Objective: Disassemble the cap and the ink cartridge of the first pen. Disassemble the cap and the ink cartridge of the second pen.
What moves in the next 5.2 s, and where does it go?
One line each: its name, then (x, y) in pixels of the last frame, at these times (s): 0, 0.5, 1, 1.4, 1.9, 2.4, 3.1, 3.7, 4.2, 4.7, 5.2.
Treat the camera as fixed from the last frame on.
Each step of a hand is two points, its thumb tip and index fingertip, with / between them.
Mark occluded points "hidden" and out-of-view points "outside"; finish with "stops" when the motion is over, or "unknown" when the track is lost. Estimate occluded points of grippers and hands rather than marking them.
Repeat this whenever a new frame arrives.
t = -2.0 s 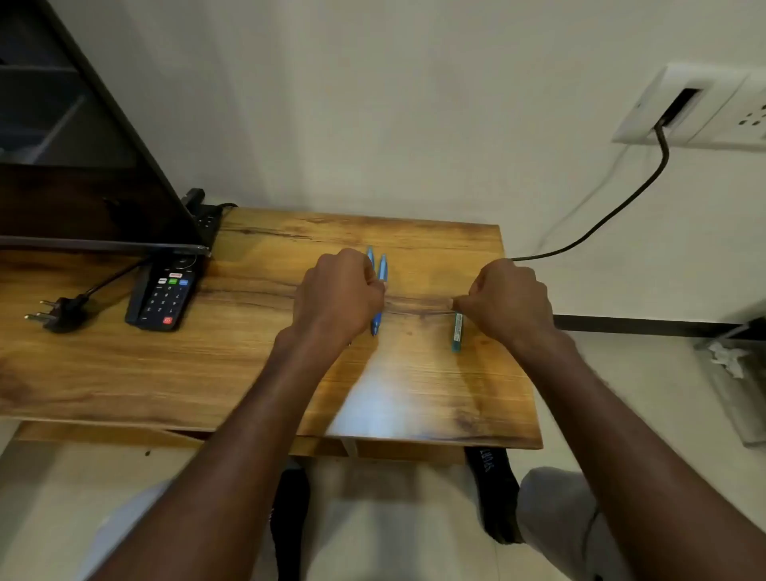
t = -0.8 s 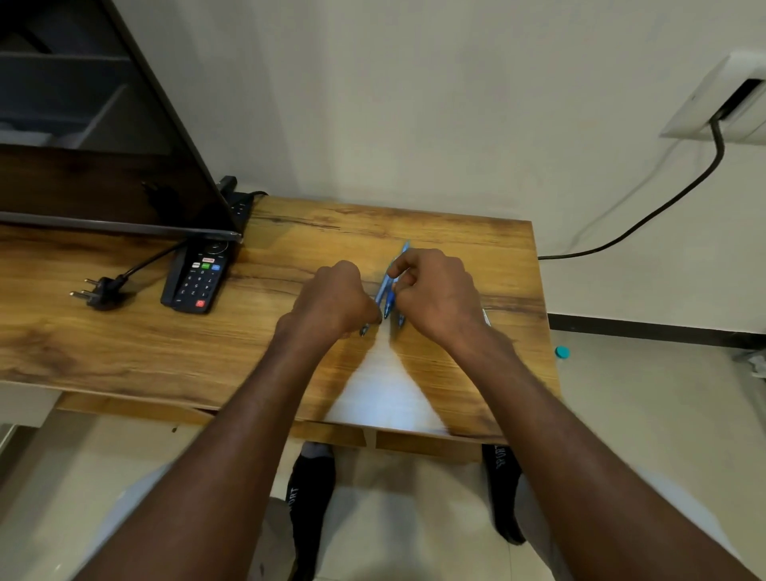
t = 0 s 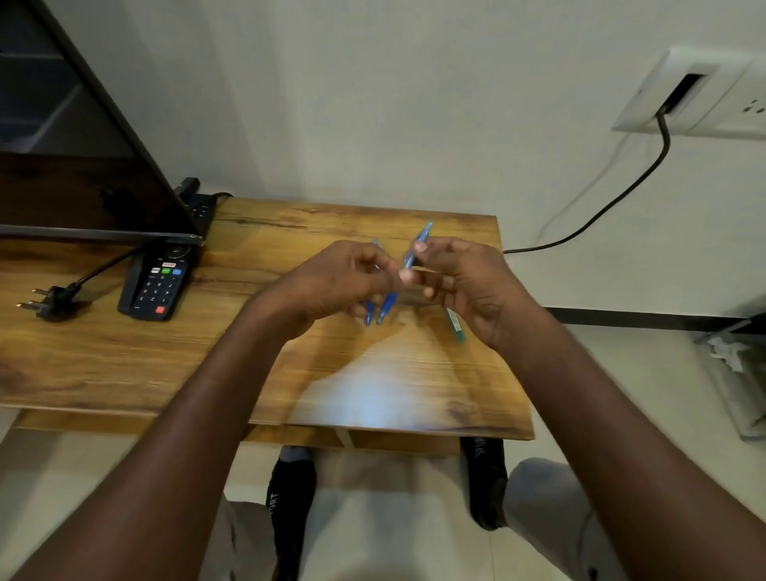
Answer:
blue mechanical pen: (403, 274) (376, 277) (383, 269) (372, 259) (346, 294) (338, 301) (327, 366) (332, 368) (330, 359) stops
teal refill tube with white label: (455, 322) (455, 322) (455, 322) (455, 322) (455, 322) (455, 322) hidden hidden (438, 306) (393, 278) (395, 269)
small blue refill tube cap: hidden hidden (442, 299) hidden hidden hidden hidden hidden (433, 298) (391, 249) (379, 244)
small translucent blue pen cap: (429, 226) (408, 238) (419, 236) hidden hidden hidden hidden (388, 326) stops
tiny white eraser plug: hidden hidden hidden (390, 231) (390, 257) (384, 263) (382, 305) (380, 339) stops
left hand: (407, 275)/(397, 284) (388, 275)/(393, 273) (391, 266)/(405, 245) (369, 257)/(388, 243) (367, 279)/(376, 273) (364, 282)/(376, 272) (354, 355)/(349, 336) (363, 355)/(358, 333) (381, 278)/(344, 298) (384, 237)/(385, 257) (381, 236)/(379, 247)
right hand: (418, 251)/(414, 253) (409, 240)/(407, 235) (427, 237)/(417, 235) (415, 245)/(408, 238) (397, 260)/(392, 262) (397, 266)/(391, 270) (383, 332)/(377, 335) (430, 291)/(422, 293) (438, 310)/(443, 290) (392, 275)/(388, 273) (391, 263)/(385, 260)

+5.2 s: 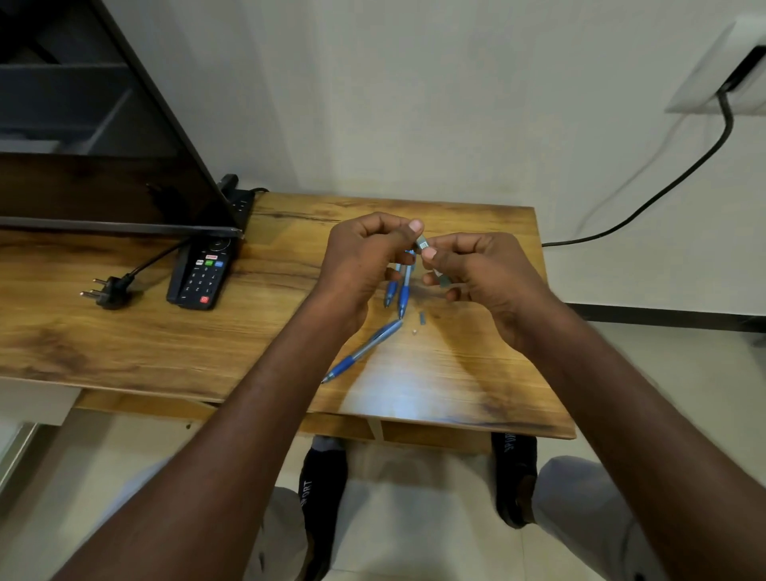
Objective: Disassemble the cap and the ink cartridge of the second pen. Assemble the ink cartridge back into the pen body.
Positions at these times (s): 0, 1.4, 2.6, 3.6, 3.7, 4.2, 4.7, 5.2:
teal refill tube with white label: (432, 260) (436, 235) (468, 224) (440, 243) (441, 248) (436, 257) (434, 262) (432, 265)
small blue refill tube cap: (416, 235) (395, 244) (417, 267) hidden hidden hidden hidden hidden
left hand: (417, 227)/(415, 238) (396, 228)/(412, 223) (425, 247)/(443, 246) (408, 230)/(410, 237) (406, 228)/(408, 234) (400, 224)/(404, 228) (400, 221)/(403, 229) (388, 210)/(394, 220)
right hand: (427, 254)/(420, 251) (438, 241)/(436, 232) (455, 227)/(454, 225) (445, 251)/(441, 242) (442, 256)/(439, 248) (434, 265)/(434, 258) (432, 271)/(431, 263) (429, 273)/(427, 265)

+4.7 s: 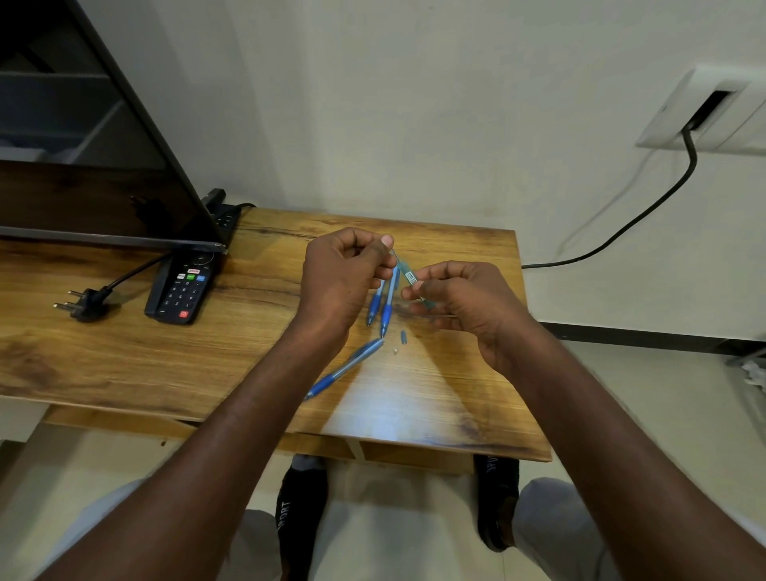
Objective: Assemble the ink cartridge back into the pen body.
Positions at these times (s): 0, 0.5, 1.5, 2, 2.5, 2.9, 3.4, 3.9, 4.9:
teal refill tube with white label: (414, 283) (412, 286) (454, 257) (456, 258) (477, 245) (473, 247) (458, 253) (450, 258) (424, 263)
small blue refill tube cap: hidden hidden (405, 259) (415, 259) hidden hidden hidden hidden (389, 241)
left hand: (382, 241)/(385, 249) (371, 231)/(376, 240) (393, 237)/(400, 245) (403, 244)/(411, 254) (379, 245)/(383, 248) (371, 236)/(386, 247) (420, 253)/(433, 256) (411, 259)/(423, 262) (388, 234)/(391, 244)
right hand: (413, 291)/(412, 283) (410, 293)/(409, 285) (418, 265)/(413, 252) (414, 260)/(419, 259) (437, 243)/(438, 246) (433, 243)/(435, 247) (419, 252)/(424, 255) (410, 260)/(418, 261) (426, 263)/(416, 259)

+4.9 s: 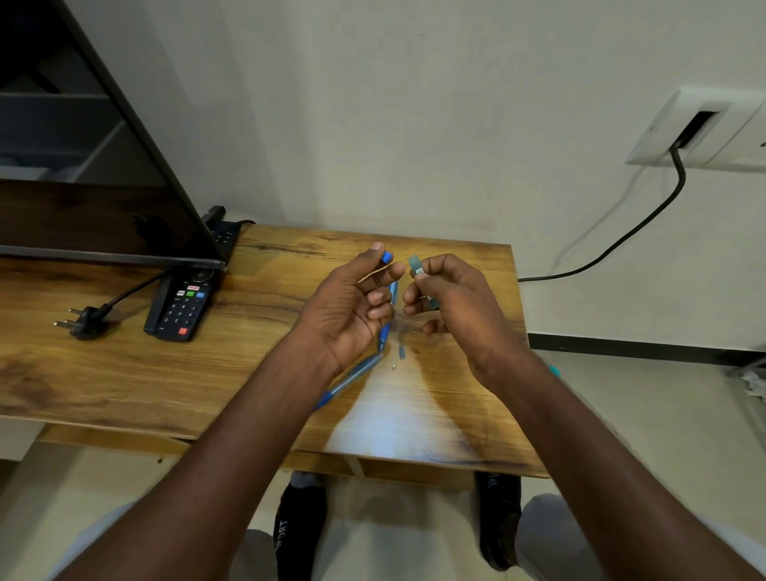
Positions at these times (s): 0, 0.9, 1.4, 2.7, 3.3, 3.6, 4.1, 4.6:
teal refill tube with white label: (421, 279) (408, 287) (411, 298) (413, 300) (427, 312) (444, 298) (451, 311) (451, 336)
small blue refill tube cap: (387, 258) (388, 271) hidden (394, 287) (414, 297) (437, 278) (439, 299) (445, 324)
left hand: (386, 251)/(388, 261) (390, 260)/(386, 273) (398, 283)/(387, 291) (390, 281)/(392, 291) (408, 288)/(408, 305) (384, 265)/(396, 287) (390, 275)/(412, 266) (382, 258)/(407, 262)
right hand: (423, 279)/(413, 276) (413, 292)/(407, 287) (419, 299)/(408, 294) (419, 306)/(403, 296) (414, 277)/(399, 299) (432, 261)/(425, 286) (448, 305)/(438, 314) (439, 335)/(460, 326)

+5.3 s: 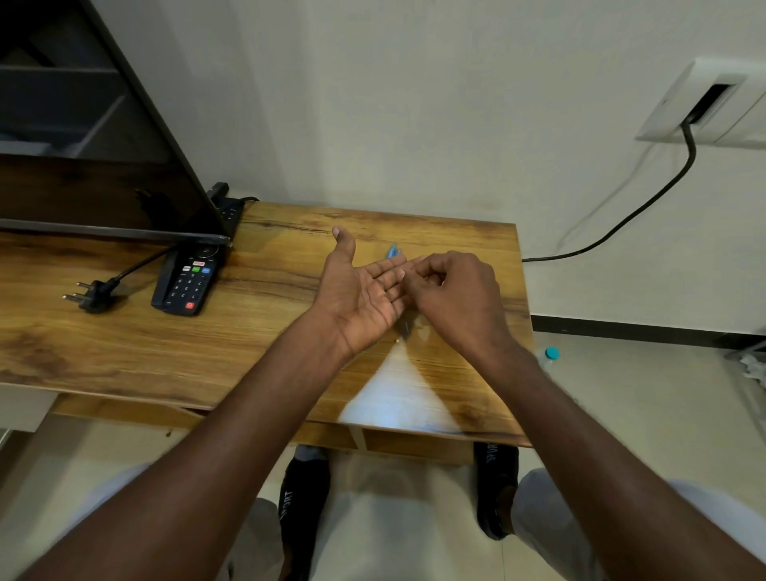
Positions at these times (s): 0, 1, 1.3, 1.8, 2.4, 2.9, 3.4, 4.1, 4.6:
blue mechanical pen: (351, 357) (351, 357) (351, 357) (345, 364) (350, 342) (381, 316) (407, 300) stops
left hand: (346, 220)/(414, 262) (375, 227)/(421, 266) (379, 233)/(402, 266) (377, 348)/(356, 331) (379, 325)/(363, 317) (400, 297)/(384, 287) (419, 285)/(426, 269) stops
right hand: (410, 270)/(404, 281) (401, 279)/(394, 288) (410, 263)/(409, 268) (408, 255)/(405, 261) (406, 262)/(404, 260) (424, 251)/(431, 237) (439, 230)/(450, 215) (441, 227)/(451, 213) (435, 231)/(448, 215)

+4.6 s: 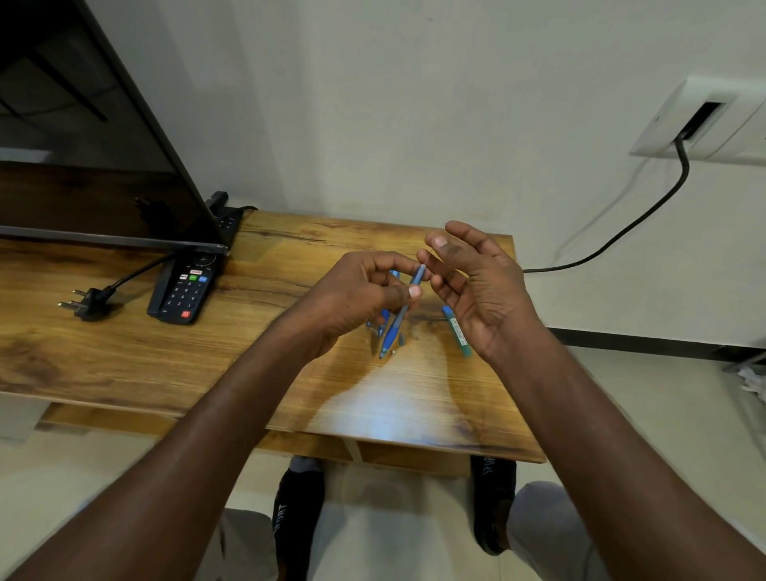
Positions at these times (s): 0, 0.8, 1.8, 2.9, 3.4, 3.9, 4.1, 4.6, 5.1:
blue mechanical pen: (402, 311) (398, 309) (395, 306) (352, 343) (352, 358) (350, 353) (361, 343) (373, 323) (371, 323)
tiny white eraser plug: (393, 352) (393, 352) (393, 352) (393, 352) (393, 352) (396, 322) (398, 309) (402, 277) (402, 277)
left hand: (416, 292)/(425, 276) (410, 285)/(415, 276) (407, 282)/(412, 273) (379, 322)/(382, 292) (379, 345)/(380, 326) (378, 342)/(379, 324) (384, 327)/(381, 313) (391, 311)/(384, 293) (391, 310)/(383, 292)
right hand: (432, 243)/(445, 227) (420, 252)/(428, 236) (421, 254)/(424, 242) (411, 334)/(395, 337) (407, 342)/(396, 340) (403, 324)/(397, 325) (406, 301)/(405, 298) (411, 280)/(408, 280) (412, 281)/(408, 284)

